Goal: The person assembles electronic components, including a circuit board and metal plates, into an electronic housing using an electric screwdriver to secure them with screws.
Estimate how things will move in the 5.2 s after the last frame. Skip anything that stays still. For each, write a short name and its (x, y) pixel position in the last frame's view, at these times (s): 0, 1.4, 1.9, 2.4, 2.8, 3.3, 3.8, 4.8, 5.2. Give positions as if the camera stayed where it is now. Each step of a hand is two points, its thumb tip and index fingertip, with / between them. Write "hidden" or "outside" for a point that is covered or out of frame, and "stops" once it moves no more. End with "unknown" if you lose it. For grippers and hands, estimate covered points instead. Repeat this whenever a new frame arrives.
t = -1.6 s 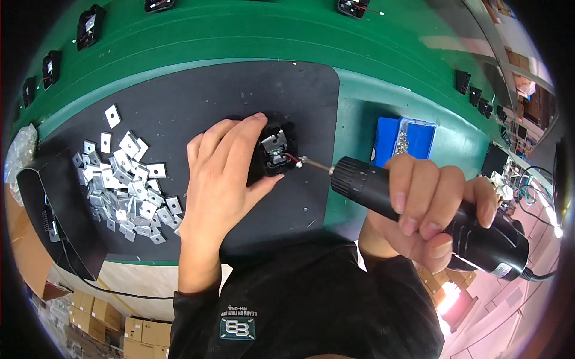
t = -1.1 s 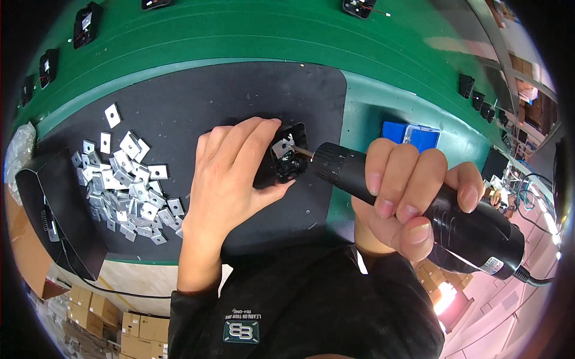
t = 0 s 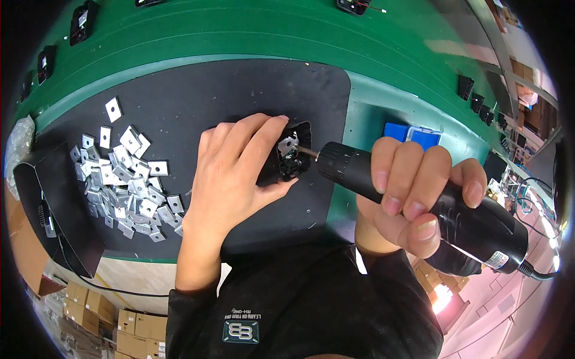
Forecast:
black electric screwdriver: (422, 197) (420, 200) (440, 215) (474, 228) (474, 190) (475, 187) (470, 209) (467, 208) (473, 209)
black electronic housing: (287, 153) (290, 152) (287, 146) (375, 97) (412, 28) (403, 12) stops
black electronic housing: (464, 87) (464, 87) (464, 87) (464, 87) (464, 87) (464, 87) (484, 97) (271, 166) (271, 166)
metal plate with hole: (287, 144) (291, 143) (289, 137) (386, 87) (397, 57) (406, 30) (412, 10) stops
metal plate with hole: hidden hidden hidden hidden hidden hidden hidden (203, 219) (216, 219)
left hand: (279, 176)/(284, 122) (284, 177)/(285, 123) (286, 172)/(281, 120) (374, 123)/(415, 67) (422, 39)/(427, 9) (453, 83)/(473, 56) (443, 84)/(453, 67) (205, 231)/(183, 223) (217, 222)/(208, 217)
right hand: (420, 241)/(483, 197) (395, 230)/(465, 200) (387, 242)/(476, 209) (465, 238)/(485, 227) (452, 197)/(489, 187) (457, 195)/(492, 188) (451, 221)/(484, 214) (481, 217)/(495, 205) (488, 223)/(502, 212)

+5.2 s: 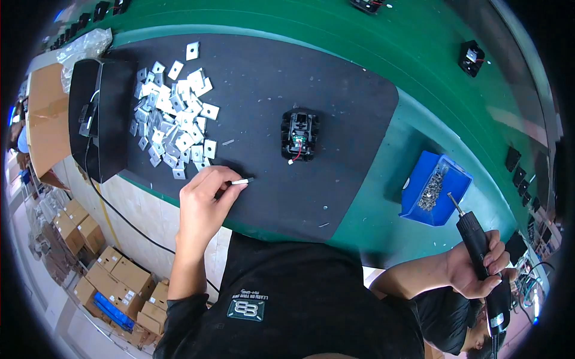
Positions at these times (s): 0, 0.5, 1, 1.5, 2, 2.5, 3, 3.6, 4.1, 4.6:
black electric screwdriver: (483, 265) (476, 274) (469, 284) (431, 294) (424, 295) (425, 292) (429, 260) (398, 209) (387, 225) (442, 270)
black electronic housing: (299, 136) (299, 136) (299, 136) (299, 136) (299, 136) (299, 136) (299, 136) (310, 146) (313, 146) (326, 149)
metal plate with hole: (240, 181) (299, 133) (308, 133) (312, 132) (312, 132) (312, 132) (312, 132) (318, 141) (321, 140) (331, 143)
small silver screw: (450, 195) (443, 203) (417, 212) (345, 220) (335, 217) (339, 212) (336, 166) (313, 126) hidden hidden
left hand: (239, 186)/(233, 176) (287, 139)/(290, 129) (294, 132)/(307, 106) (338, 225)/(344, 200) (329, 219)/(337, 205) (328, 216)/(336, 202) (296, 180)/(313, 109) (304, 173)/(331, 125) (309, 172)/(334, 126) (315, 166)/(339, 121)
right hand: (494, 283)/(510, 277) (483, 292)/(502, 285) (472, 323)/(500, 303) outside/(468, 343) (410, 357)/(461, 342) (407, 352)/(461, 341) (410, 326)/(485, 301) (361, 254)/(440, 237) (331, 234)/(394, 245) (369, 277)/(454, 282)

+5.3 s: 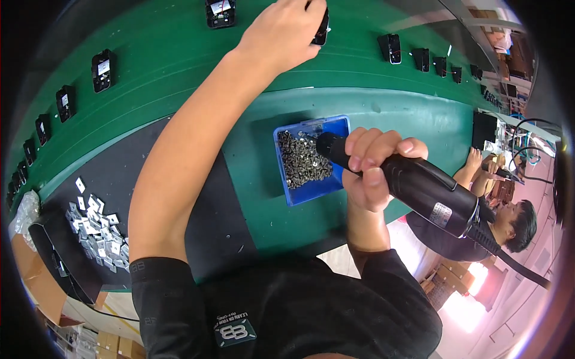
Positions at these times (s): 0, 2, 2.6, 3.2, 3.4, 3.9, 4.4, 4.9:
black electric screwdriver: (397, 178) (380, 273) (369, 283) (350, 290) (342, 292) (304, 266) (309, 260) (328, 263)
black electronic housing: (316, 25) (227, 28) stops
metal plate with hole: hidden hidden hidden hidden hidden (147, 258) (153, 260) (177, 213)
small silver screw: hidden (257, 245) (240, 268) (231, 274) (225, 273) (217, 251) (215, 250) (225, 250)
left hand: (315, 39)/(317, 7) (272, 252)/(253, 225) (261, 282)/(259, 243) (252, 291)/(252, 253) (248, 293)/(247, 255) (153, 265)/(145, 262) (154, 266)/(144, 262) (171, 221)/(161, 218)
right hand: (365, 175)/(408, 144) (405, 324)/(447, 293) (407, 340)/(438, 313) (382, 349)/(409, 333) (371, 352)/(399, 341) (328, 312)/(350, 294) (324, 307)/(352, 290) (335, 304)/(367, 292)

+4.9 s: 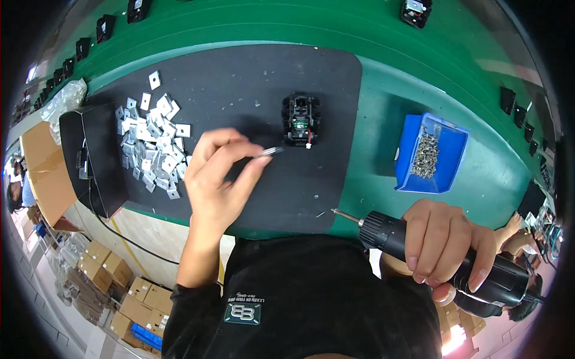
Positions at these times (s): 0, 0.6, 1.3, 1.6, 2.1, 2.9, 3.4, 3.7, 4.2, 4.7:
black electric screwdriver: (442, 254) (447, 248) (415, 169) (411, 164) (399, 168) (418, 183) (496, 233) (498, 200) (491, 192) (502, 217)
black electronic housing: (301, 120) (301, 120) (307, 119) (308, 126) (312, 128) (311, 126) (310, 109) (410, 74) (436, 36) (415, 21)
metal plate with hole: (271, 152) (296, 111) (309, 118) (309, 121) (313, 122) (312, 117) (312, 100) (416, 65) (445, 34) (425, 21)
small silver screw: (334, 211) (334, 198) (293, 99) (287, 98) (289, 99) hidden hidden hidden hidden hidden
left hand: (258, 158)/(251, 150) (292, 110)/(295, 85) (292, 149)/(306, 84) (298, 154)/(307, 86) (302, 153)/(311, 92) (306, 150)/(314, 94) (308, 135)/(328, 67) (404, 92)/(440, 44) (446, 54)/(464, 20) (481, 95)/(491, 70)
right hand: (427, 297)/(472, 286) (427, 291)/(474, 282) (415, 233)/(506, 176) (398, 230)/(486, 181) (360, 209)/(437, 185) (351, 188)/(427, 124) (482, 233)/(517, 231) (477, 187)/(510, 183) (463, 183)/(498, 184) (480, 238)/(515, 226)

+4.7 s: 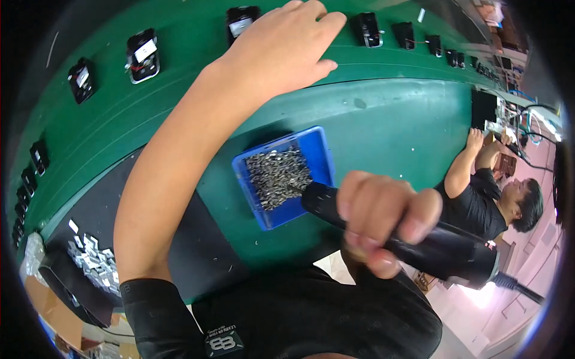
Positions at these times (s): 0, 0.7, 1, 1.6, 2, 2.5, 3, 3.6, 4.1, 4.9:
black electric screwdriver: (397, 232) (403, 223) (404, 228) (381, 238) (396, 281) (417, 281) (392, 305) (347, 332) (325, 343) (306, 340)
black electronic housing: (369, 30) (335, 30) (155, 209) (149, 228) stops
small silver screw: hidden hidden hidden hidden (276, 218) (297, 208) (248, 248) (220, 261) (217, 271) (198, 290)
left hand: (337, 61)/(341, 19) (333, 45)/outside (160, 217)/(140, 169) (176, 266)/(141, 250) (278, 223)/(275, 203) (281, 217)/(291, 213) (245, 252)/(250, 249) (215, 261)/(220, 257) (212, 274)/(211, 269) (211, 272)/(213, 266)
right hand: (366, 267)/(420, 241) (366, 245)/(420, 215) (399, 258)/(447, 220) (373, 245)/(431, 211) (404, 323)/(454, 301) (418, 329)/(458, 311) (408, 356)/(454, 339) outside outside outside

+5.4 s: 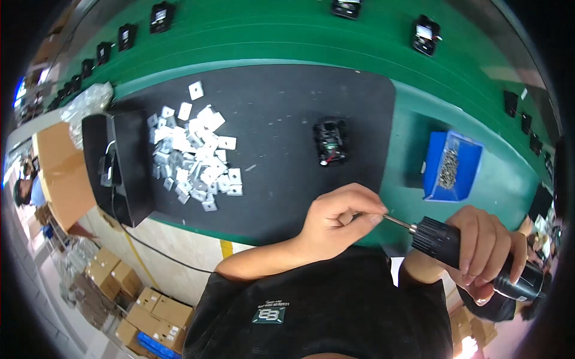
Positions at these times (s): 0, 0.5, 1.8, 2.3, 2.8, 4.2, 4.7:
black electric screwdriver: (476, 258) (482, 250) (480, 227) (435, 195) (429, 182) (455, 216) (452, 218)
metal plate with hole: (227, 143) (223, 145) (330, 132) (338, 136) (341, 133) hidden (328, 131)
small silver screw: (384, 215) (385, 212) (375, 179) (330, 125) (330, 119) (333, 159) (333, 165)
left hand: (373, 220)/(380, 206) (219, 157)/(215, 140) (312, 151)/(319, 100) (326, 170)/(333, 121) (326, 169)/(337, 121) (334, 186)/(333, 144) (331, 177)/(336, 164)
right hand: (481, 302)/(511, 279) (484, 293)/(514, 267) (472, 269)/(514, 237) (399, 229)/(467, 199) (399, 218)/(456, 195) (461, 286)/(523, 252) (447, 289)/(513, 257)

